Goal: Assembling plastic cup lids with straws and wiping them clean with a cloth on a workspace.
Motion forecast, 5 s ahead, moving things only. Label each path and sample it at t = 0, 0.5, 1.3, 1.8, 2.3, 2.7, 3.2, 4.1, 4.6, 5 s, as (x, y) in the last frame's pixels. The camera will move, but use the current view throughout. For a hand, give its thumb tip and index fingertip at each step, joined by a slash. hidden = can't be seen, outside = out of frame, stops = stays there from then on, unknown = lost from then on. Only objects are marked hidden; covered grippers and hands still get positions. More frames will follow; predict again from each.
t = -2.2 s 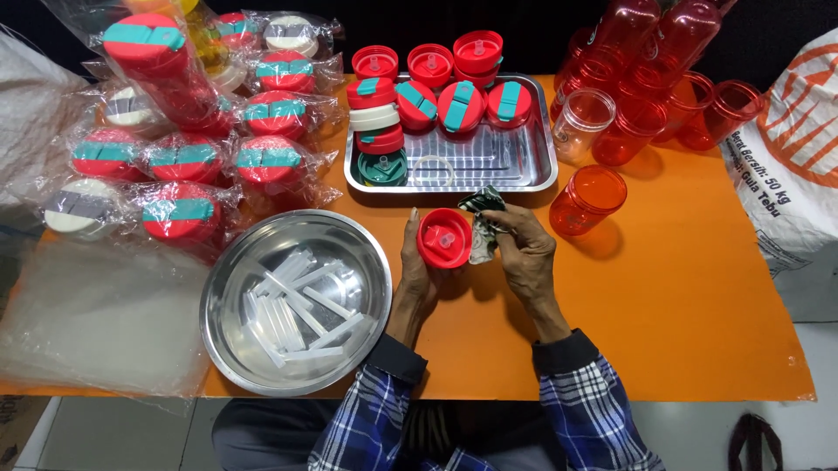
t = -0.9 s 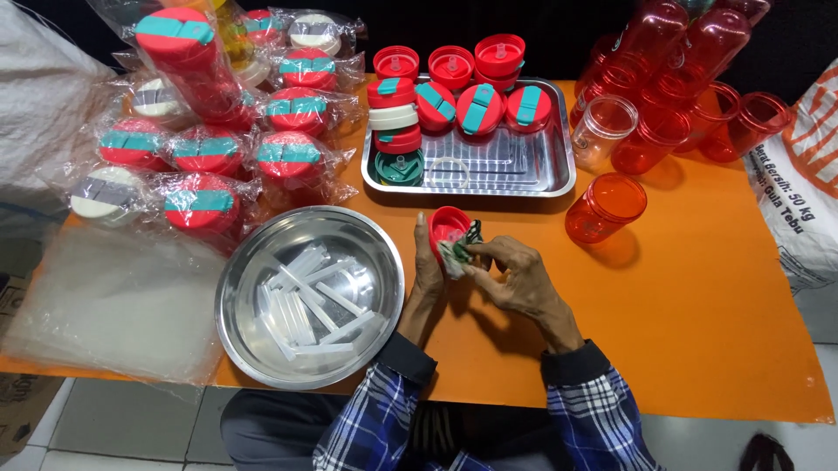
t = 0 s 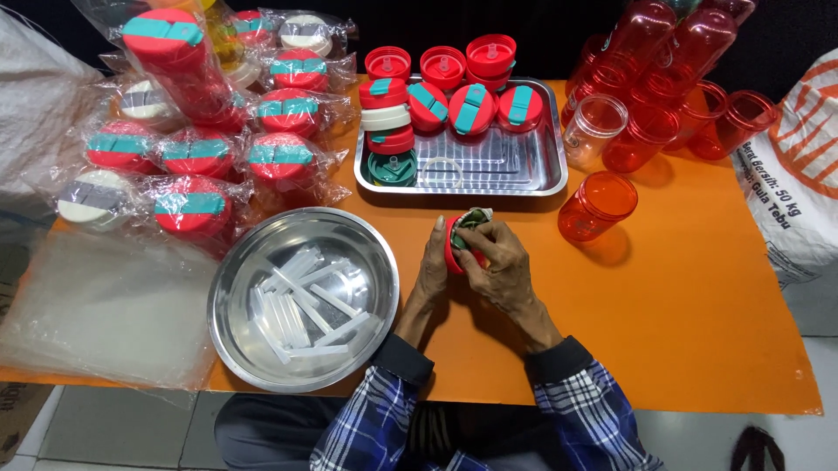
red lid with teal flap: (457, 245) (456, 234) (449, 236) (460, 231) (456, 225) (457, 227) (449, 236) (441, 233) (451, 246) (453, 247)
green and white patterned cloth: (470, 226) (489, 210) (456, 205) (476, 189) (484, 197) (477, 202) (472, 204) (470, 208) (458, 200) (433, 225)
left hand: (444, 216)/(480, 221) (430, 212)/(461, 212) (462, 237)/(462, 209) (452, 233)/(454, 209) (430, 218)/(449, 205) (428, 211)/(450, 203) (411, 208)/(460, 206) (405, 215)/(448, 206) (420, 217)/(464, 216) (404, 208)/(447, 213)
right hand: (458, 248)/(457, 235) (512, 218)/(508, 218) (468, 247)/(462, 226) (489, 234)/(484, 211) (477, 244)/(482, 216) (490, 230)/(483, 210) (472, 238)/(472, 215) (460, 252)/(458, 228) (470, 232)/(463, 208) (437, 271)/(437, 242)

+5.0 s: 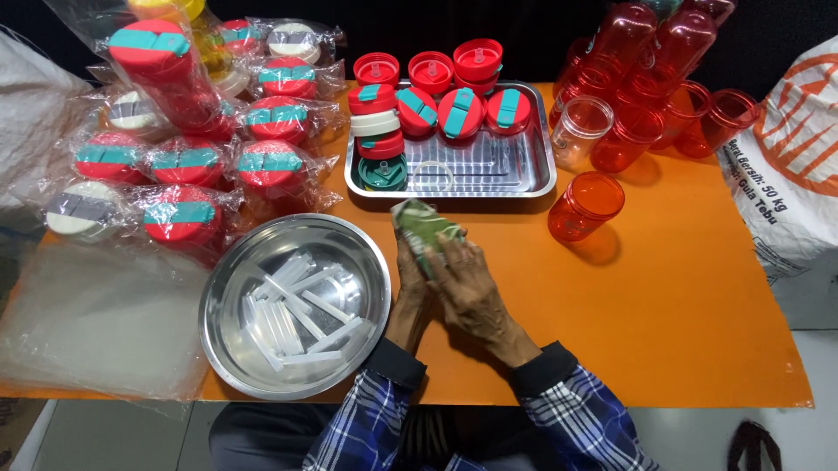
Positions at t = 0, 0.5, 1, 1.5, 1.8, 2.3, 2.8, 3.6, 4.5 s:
red lid with teal flap: (445, 251) (449, 252) (460, 251) (470, 256) (465, 254) stops
green and white patterned cloth: (424, 229) (452, 209) (553, 285) (547, 276) (566, 286) stops
left hand: (393, 213)/(437, 217) (432, 223)/(455, 226) (486, 258)/(465, 223) (495, 281)/(471, 234) (475, 279)/(458, 222) (467, 282)/(448, 220) (464, 307)/(432, 245) (438, 398)/(435, 379) (304, 308)/(304, 284)
right hand: (429, 276)/(427, 246) (471, 245)/(460, 225) (587, 284)/(598, 276) (543, 289)/(553, 277) (471, 270)/(477, 248) (467, 268)/(473, 248) (463, 270)/(475, 249) (340, 272)/(337, 277) (340, 283)/(328, 273)

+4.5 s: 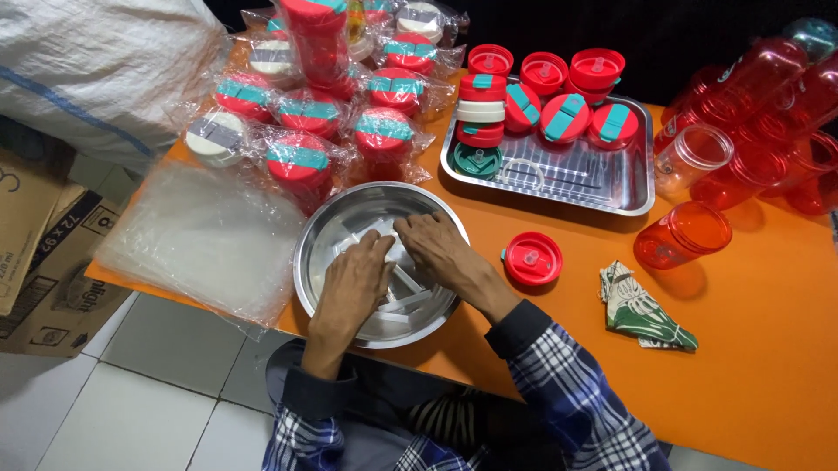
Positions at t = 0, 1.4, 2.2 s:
red lid with teal flap: (532, 259) (533, 249) (528, 238)
left hand: (387, 266)/(391, 243) (556, 276)/(528, 225) (542, 243)/(537, 231)
right hand: (417, 252)/(409, 240) (555, 232)/(560, 216) (548, 233)/(548, 218)

